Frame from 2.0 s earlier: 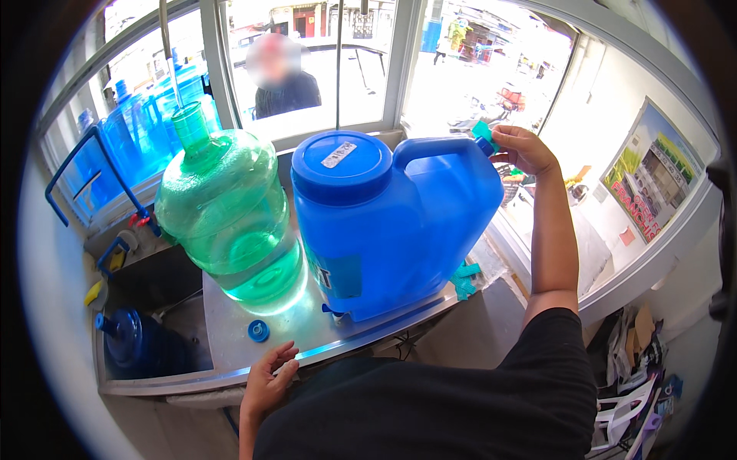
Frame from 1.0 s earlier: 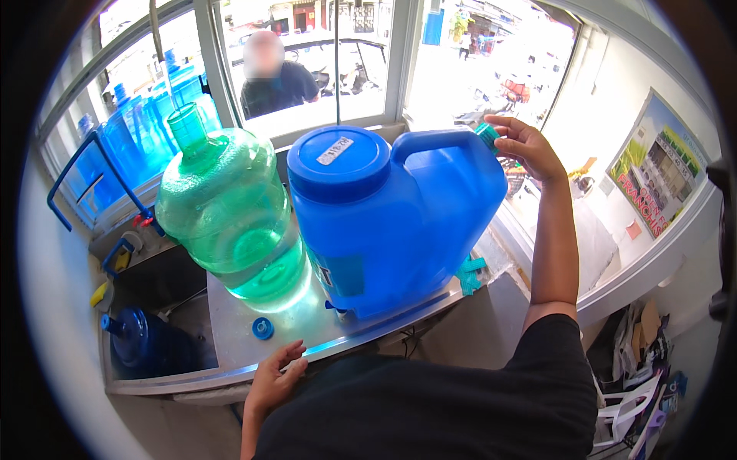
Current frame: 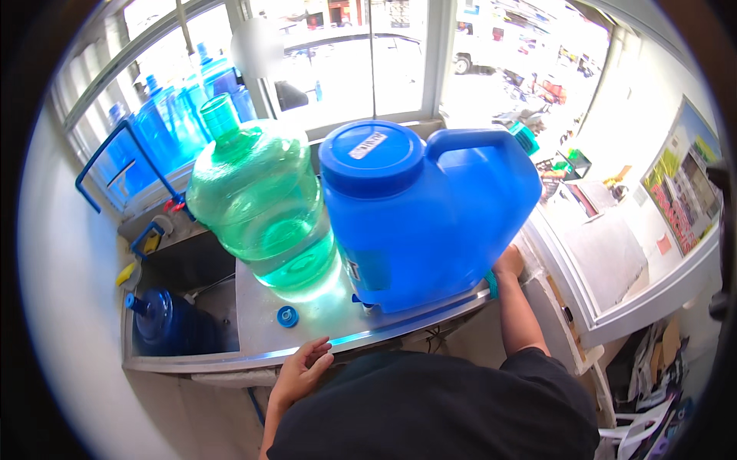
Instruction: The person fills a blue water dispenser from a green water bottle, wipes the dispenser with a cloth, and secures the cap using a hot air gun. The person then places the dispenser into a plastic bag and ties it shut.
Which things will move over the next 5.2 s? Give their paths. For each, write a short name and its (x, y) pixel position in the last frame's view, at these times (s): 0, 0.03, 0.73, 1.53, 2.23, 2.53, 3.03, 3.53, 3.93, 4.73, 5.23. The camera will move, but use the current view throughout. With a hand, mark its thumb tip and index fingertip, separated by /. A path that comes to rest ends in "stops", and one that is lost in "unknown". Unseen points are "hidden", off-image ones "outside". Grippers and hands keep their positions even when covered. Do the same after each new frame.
small teal shrink sleeve: hidden hidden (524, 261) (336, 322) (329, 311) (332, 313) (344, 310) (349, 299) (354, 297) (357, 297) (366, 303)
left hand: (329, 357)/(326, 339) (330, 358)/(327, 340) (340, 343)/(341, 324) (339, 335)/(336, 326) (337, 322)/(326, 305) (327, 326)/(331, 317) (339, 307)/(343, 307) (353, 302)/(350, 291) (362, 310)/(347, 279) (364, 307)/(344, 271) (366, 311)/(343, 285)
right hand: (498, 244)/(500, 246) (499, 244)/(502, 245) (531, 259)/(531, 257) (354, 320)/(353, 307) (337, 310)/(344, 305) (341, 311)/(345, 303) (349, 334)/(350, 324) (412, 325)/(418, 317) (423, 326)/(429, 319) (458, 313)/(462, 308) (458, 344)/(464, 336)

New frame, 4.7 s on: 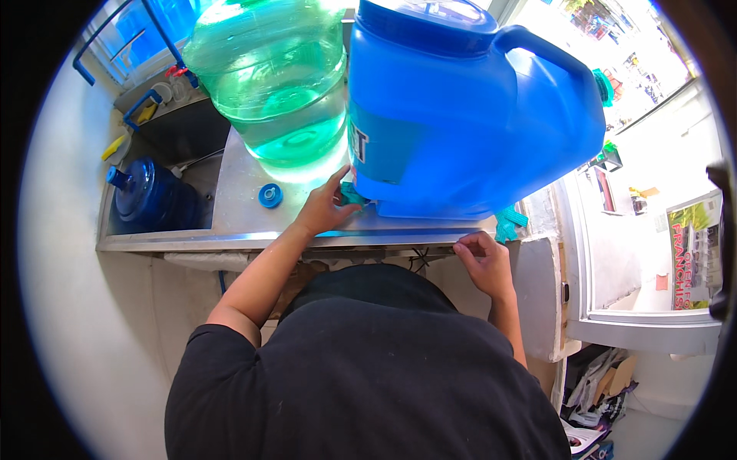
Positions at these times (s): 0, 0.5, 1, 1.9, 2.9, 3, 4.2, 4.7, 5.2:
black hot air gun: hidden hidden hidden hidden (438, 307) (452, 300) (388, 283) (371, 271) (363, 269)
small teal shrink sleeve: (352, 194) (360, 204) (360, 203) (360, 203) (360, 203) (360, 203) (368, 198) (364, 198) (360, 199)
left hand: (357, 209)/(346, 163) (357, 213)/(340, 178) (303, 233)/(291, 198) (308, 230)/(296, 200) (399, 351)/(409, 319) (399, 345)/(416, 313) (364, 171)/(382, 183) (363, 171)/(386, 183) (325, 164)/(351, 168)
right hand: (458, 247)/(464, 243) (444, 280)/(452, 274) (393, 261)/(397, 252) (407, 236)/(408, 230) (393, 326)/(405, 314) (411, 327)/(420, 317) (374, 322)/(393, 299) (354, 310)/(379, 292) (349, 308)/(373, 284)

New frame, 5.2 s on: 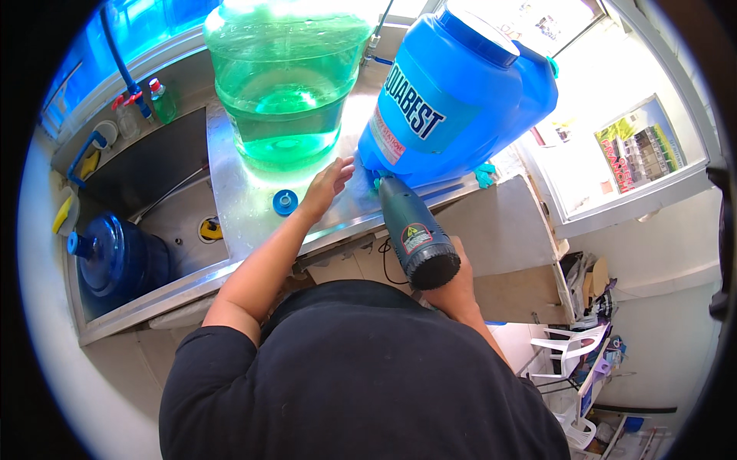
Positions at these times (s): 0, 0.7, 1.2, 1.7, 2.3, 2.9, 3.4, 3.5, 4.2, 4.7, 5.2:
black hot air gun: (416, 233) (579, 195) (619, 173) (625, 100) (613, 83) (593, 227) (576, 262) (573, 262) (588, 244) (590, 234) (597, 208)
small teal cap seal: (554, 68) (554, 68) (536, 65) (537, 66) (549, 69) stops
large teal shrink band: hidden hidden hidden hidden hidden (473, 138) (446, 125) (446, 125) (509, 129) (536, 123) (567, 53)
left hand: (336, 158)/(351, 159) (549, 73)/(542, 28) (534, 69)/(513, 52) (530, 64)/(511, 53) (545, 32)/(515, 33) (476, 178)/(473, 166) (453, 140)/(445, 134) (454, 136)/(449, 136) (509, 126)/(506, 122) (540, 120)/(538, 120) (572, 25)/(553, 11)
right hand: (415, 272)/(429, 243) (583, 223)/(579, 207) (624, 196)/(616, 183) (630, 116)/(618, 116) (629, 98)/(617, 103) (600, 251)/(581, 239) (577, 282)/(563, 268) (574, 281)/(560, 269) (587, 265)/(576, 249) (589, 256)/(578, 238) (598, 236)/(588, 212)

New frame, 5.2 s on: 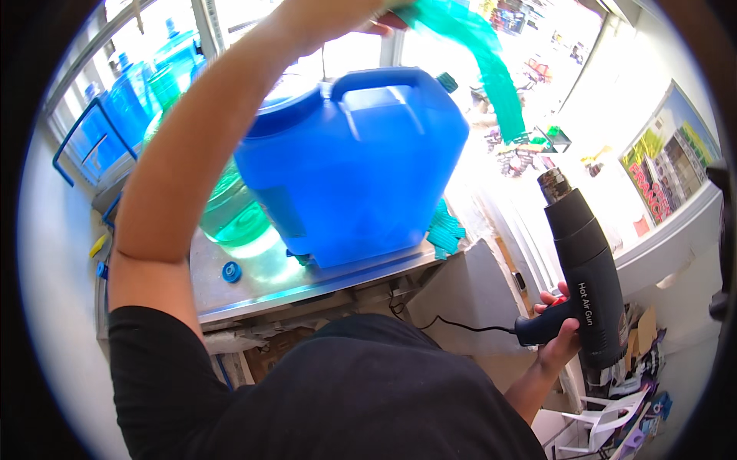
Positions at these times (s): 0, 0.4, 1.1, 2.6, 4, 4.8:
black hot air gun: (585, 276) (563, 227) (531, 206) (525, 218) (525, 224) (511, 153)
large teal shrink band: (478, 46) (322, 45) (271, 78) (270, 90) (291, 96) (283, 96)
left hand: outside (298, 34)/(284, 36) (249, 87)/(261, 76) (257, 118)/(261, 106) (297, 117)/(325, 71) (281, 122)/(269, 70)
right hand: (573, 326)/(578, 281) (549, 283)/(554, 235) (521, 275)/(530, 221) (514, 275)/(515, 239) (514, 279)/(523, 239) (516, 227)/(482, 184)

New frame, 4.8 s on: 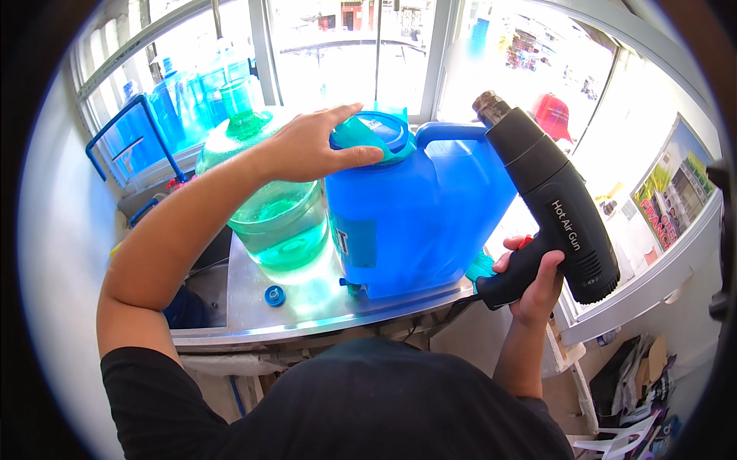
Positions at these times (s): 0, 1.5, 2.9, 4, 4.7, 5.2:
black hot air gun: (556, 201) (561, 232) (564, 158) (485, 35) (427, 9) (347, 20)
large teal shrink band: (371, 135) (366, 152) stops
left hand: (378, 160)/(353, 108) (396, 107)/(389, 78) (385, 169)/(299, 118) (388, 169)/(304, 124) (386, 168)/(306, 127) (387, 167)/(310, 123)
right hand: (562, 258)/(531, 225) (563, 293)/(543, 254) (592, 210)/(559, 198) (511, 25)/(532, 55) (443, 2)/(484, 16) outside/(424, 12)

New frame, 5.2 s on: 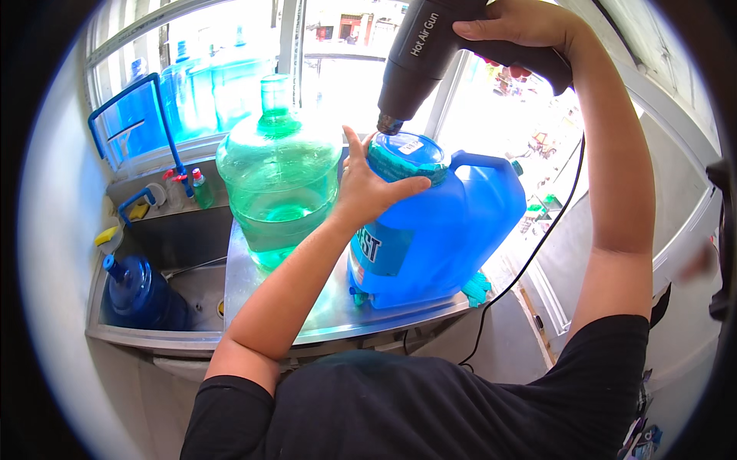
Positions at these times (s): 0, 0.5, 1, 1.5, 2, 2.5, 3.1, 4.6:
black hot air gun: (423, 46) (543, 90) (509, 82) (385, 39) (500, 74) (508, 89) (552, 120) hidden
left hand: (423, 184)/(345, 132) (424, 188)/(347, 138) (421, 191)/(348, 154) (423, 191)/(353, 152) (423, 183)/(366, 131) (330, 150)/(357, 139) (307, 230)/(335, 206) (310, 359)/(312, 310)
right hand: (454, 33)/(485, 56) (567, 103)/(572, 108) (539, 87)/(546, 85) (401, 28)/(437, 31) (524, 67)/(535, 93) (539, 94)/(545, 102) (584, 120)/(585, 155) (359, 327)/(364, 314)

